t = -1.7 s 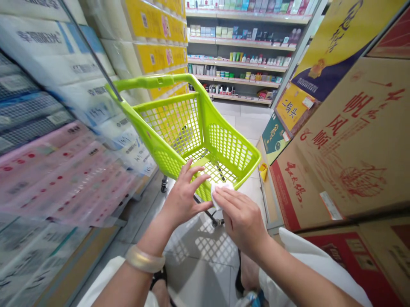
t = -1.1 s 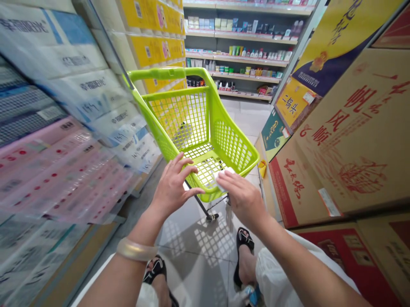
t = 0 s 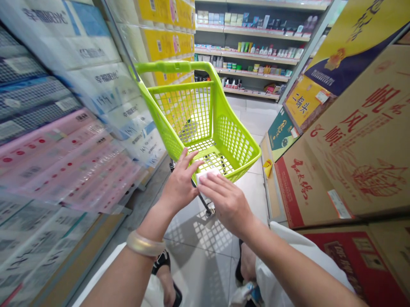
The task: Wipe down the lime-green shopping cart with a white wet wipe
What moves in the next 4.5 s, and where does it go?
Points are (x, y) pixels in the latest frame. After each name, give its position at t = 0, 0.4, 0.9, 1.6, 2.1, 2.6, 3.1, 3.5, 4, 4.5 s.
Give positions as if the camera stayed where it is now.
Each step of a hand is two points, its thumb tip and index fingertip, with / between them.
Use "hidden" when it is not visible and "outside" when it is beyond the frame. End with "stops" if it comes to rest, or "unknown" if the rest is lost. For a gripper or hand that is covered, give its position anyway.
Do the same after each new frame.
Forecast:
white wet wipe: (206, 177) (212, 175) (212, 175) (230, 164) (224, 167) (233, 162) (250, 155) (236, 163) (234, 162) (232, 162)
left hand: (203, 181)/(206, 165) (206, 184)/(207, 166) (208, 183)/(206, 176) (207, 184)/(199, 183) (206, 182)/(199, 182) stops
right hand: (217, 189)/(200, 182) (222, 186)/(206, 179) (225, 185)/(210, 180) (237, 175)/(222, 167) (238, 174)/(223, 167) (242, 172)/(228, 165) (255, 164)/(241, 157) (242, 173)/(229, 160) (241, 173)/(227, 160) (238, 173)/(223, 160)

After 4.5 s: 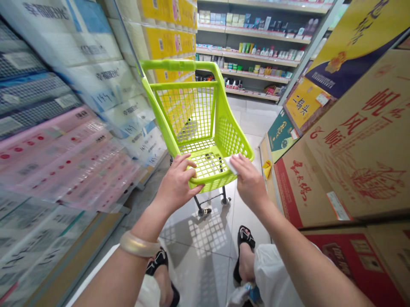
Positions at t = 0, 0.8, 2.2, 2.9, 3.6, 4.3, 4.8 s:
white wet wipe: (233, 162) (203, 175) (222, 168) (250, 157) (224, 170) (226, 170) (231, 166)
right hand: (239, 173)/(224, 160) (212, 189)/(196, 179) (237, 179)/(221, 168) (254, 169)/(243, 158) (229, 179)/(215, 169) (230, 183)/(214, 171) (235, 178)/(221, 164)

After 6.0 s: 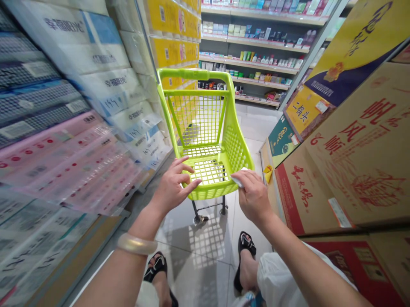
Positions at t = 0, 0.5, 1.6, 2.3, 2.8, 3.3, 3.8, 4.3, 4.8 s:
white wet wipe: (238, 177) (228, 175) (202, 190) (197, 189) (203, 181) (223, 167) (215, 174) (194, 190) (198, 180)
left hand: (198, 180)/(189, 190) (216, 191)/(212, 177) (199, 198)/(195, 191) (199, 200)/(194, 193) (199, 202)/(193, 192) (198, 201)/(196, 190) (205, 201)/(197, 197) (197, 203)/(188, 200) (194, 205)/(183, 203)
right hand: (243, 184)/(229, 177) (235, 183)/(218, 175) (214, 198)/(194, 194) (213, 197)/(193, 194) (215, 192)/(196, 187) (224, 181)/(208, 172) (220, 184)/(204, 177) (210, 195)/(190, 191) (210, 192)/(191, 187)

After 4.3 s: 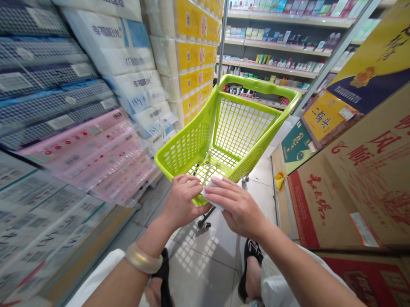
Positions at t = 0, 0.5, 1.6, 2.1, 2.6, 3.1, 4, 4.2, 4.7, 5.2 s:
lime-green shopping cart: (221, 143) (219, 143) (219, 144) (216, 145) (210, 145) stops
white wet wipe: (212, 188) (216, 180) (218, 177) (216, 171) (235, 157) (228, 162) (226, 164) (231, 159) (242, 154) (244, 154)
left hand: (213, 201)/(204, 198) (209, 203)/(199, 200) (195, 200)/(187, 205) (205, 183)/(203, 175) (211, 183)/(208, 183) (207, 183)/(203, 183) (203, 184)/(199, 184) (202, 184)/(199, 184) (200, 184)/(197, 185) (199, 183)/(196, 184)
right hand: (227, 195)/(209, 189) (227, 192)/(209, 186) (227, 186)/(210, 177) (225, 180)/(209, 171) (236, 172)/(220, 161) (233, 174)/(217, 163) (232, 174)/(215, 162) (235, 173)/(218, 161) (243, 169)/(227, 154) (244, 169)/(229, 154)

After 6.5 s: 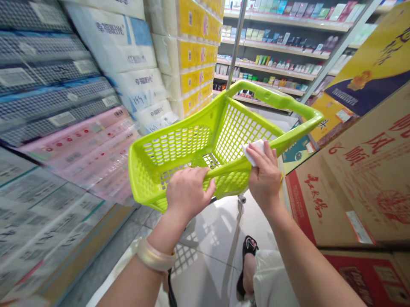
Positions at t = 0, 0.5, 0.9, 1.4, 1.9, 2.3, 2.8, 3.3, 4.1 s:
lime-green shopping cart: (216, 147) (214, 148) (214, 148) (213, 149) (212, 148) (212, 149) (213, 149) (211, 150) (204, 154)
white wet wipe: (253, 151) (246, 153) (240, 156) (217, 165) (222, 164) (216, 166) (232, 159) (249, 152) (269, 145)
left hand: (211, 179)/(209, 172) (209, 179)/(206, 174) (209, 180)/(205, 176) (209, 179)/(205, 178) (207, 179)/(204, 178) (207, 179)/(204, 179) (206, 179)/(203, 179) (203, 176)/(197, 183) (218, 178)/(218, 171)
right hand: (250, 168)/(236, 152) (248, 168)/(233, 153) (243, 170)/(228, 157) (229, 175)/(213, 165) (232, 175)/(215, 165) (227, 176)/(210, 167) (235, 172)/(218, 160) (247, 168)/(230, 154) (266, 162)/(249, 147)

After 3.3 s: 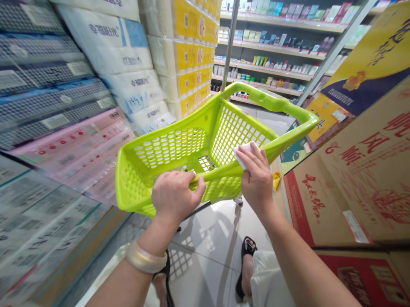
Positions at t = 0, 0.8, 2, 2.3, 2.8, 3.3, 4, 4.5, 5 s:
lime-green shopping cart: (207, 151) (200, 155) stops
white wet wipe: (245, 153) (264, 146) (248, 152) (222, 161) (226, 161) (235, 157) (243, 155) (228, 161) (257, 150)
left hand: (199, 177)/(193, 185) (214, 180)/(214, 172) (209, 180)/(210, 173) (209, 179)/(210, 172) (208, 179)/(210, 172) (208, 179)/(210, 173) (208, 179)/(210, 172) (208, 179)/(209, 172) (204, 179)/(205, 174)
right hand: (243, 169)/(226, 155) (261, 163)/(245, 148) (252, 167)/(234, 155) (235, 173)/(218, 162) (237, 172)/(220, 162) (242, 171)/(224, 159) (251, 169)/(232, 155) (243, 171)/(225, 161) (261, 165)/(244, 152)

